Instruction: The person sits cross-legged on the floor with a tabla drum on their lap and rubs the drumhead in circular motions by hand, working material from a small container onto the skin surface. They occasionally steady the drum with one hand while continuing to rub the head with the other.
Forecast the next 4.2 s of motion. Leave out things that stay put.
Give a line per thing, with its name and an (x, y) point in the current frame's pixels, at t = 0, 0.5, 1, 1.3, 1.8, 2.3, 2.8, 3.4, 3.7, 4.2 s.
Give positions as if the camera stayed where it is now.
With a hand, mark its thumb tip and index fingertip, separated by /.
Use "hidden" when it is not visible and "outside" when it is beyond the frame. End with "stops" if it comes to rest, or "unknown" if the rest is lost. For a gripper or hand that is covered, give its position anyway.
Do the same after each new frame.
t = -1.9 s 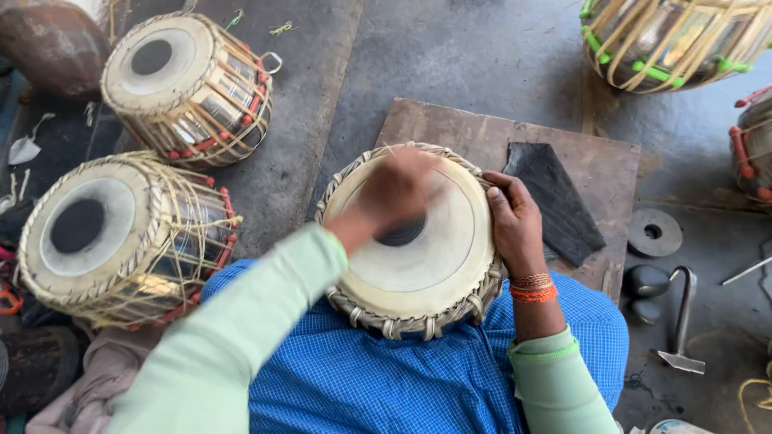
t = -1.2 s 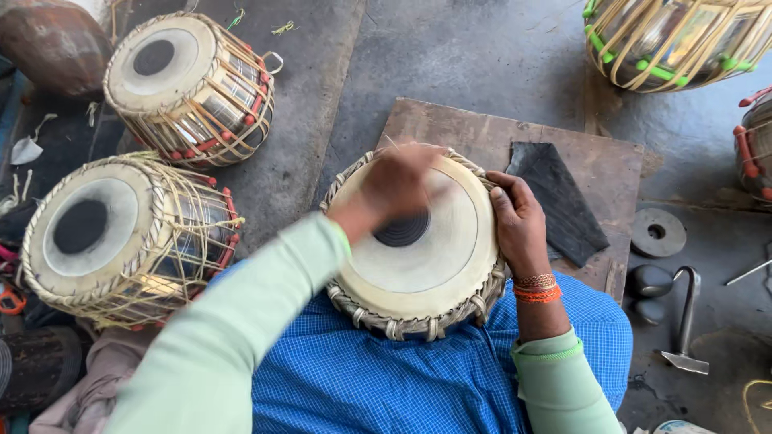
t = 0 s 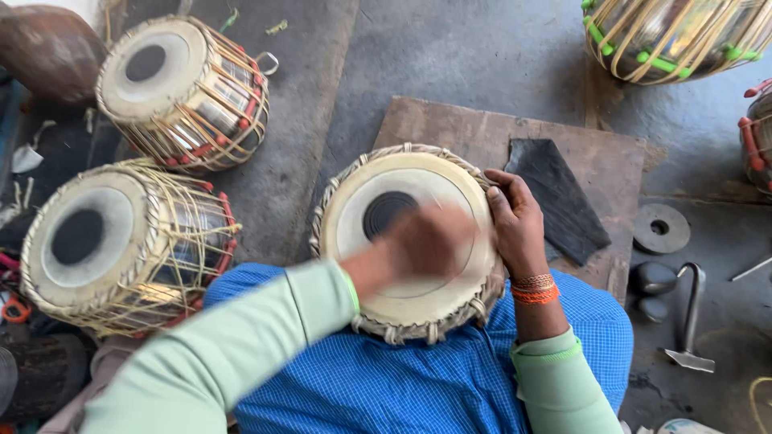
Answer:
left hand: (459, 207)/(448, 173) (462, 204)/(455, 169) (444, 194)/(432, 170) (463, 205)/(452, 174) (457, 209)/(455, 181) (469, 200)/(455, 168) (473, 222)/(473, 181) (471, 213)/(463, 178) (461, 191)/(449, 154) (472, 202)/(460, 165)

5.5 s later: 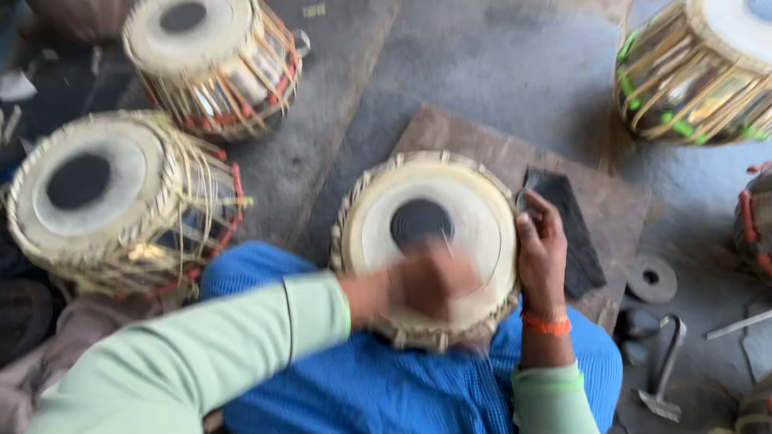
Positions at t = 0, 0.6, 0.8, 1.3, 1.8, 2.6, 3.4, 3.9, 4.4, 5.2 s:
tabla drum with cream head and braided rim: (427, 250) (430, 249) (432, 249) (438, 246) (436, 256) (452, 266) (452, 269) (456, 271) (455, 267) (448, 268)
left hand: (463, 256)/(474, 222) (463, 253)/(474, 215) (461, 226)/(469, 185) (490, 248)/(501, 202) (505, 205)/(494, 156) (438, 174)/(447, 166) (439, 175)/(446, 173) (434, 172)/(442, 170) (436, 173)/(444, 168) (428, 171)/(434, 169)
right hand: (519, 218)/(524, 197) (526, 218)/(531, 196) (528, 215)/(531, 192) (531, 211)/(533, 189) (497, 242)/(511, 206) (455, 196)/(467, 192) (441, 208)/(452, 208) (455, 214)/(470, 216) (463, 212)/(477, 219) (449, 219)/(459, 217)

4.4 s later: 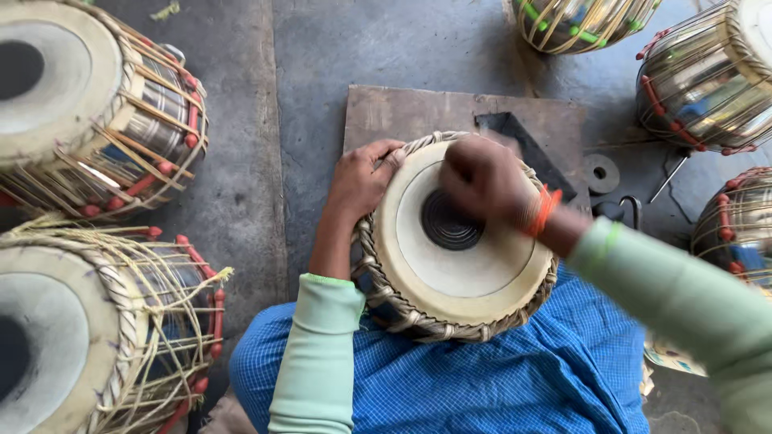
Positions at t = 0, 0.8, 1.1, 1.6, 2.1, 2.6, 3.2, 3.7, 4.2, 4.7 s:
left hand: (402, 152)/(403, 145) (393, 154)/(393, 149) (391, 158)/(392, 151) (393, 158)/(394, 152) (389, 158)/(390, 151) (387, 155)/(391, 148) (389, 157)/(389, 152) (384, 154)/(383, 156) stops
right hand: (445, 181)/(458, 183) (428, 193)/(437, 187) (412, 197)/(420, 191) (401, 226)/(405, 217) (390, 236)/(389, 225) (402, 238)/(384, 221) (405, 185)/(408, 177) (407, 214)/(407, 199) (386, 249)/(382, 242) (416, 187)/(416, 177)

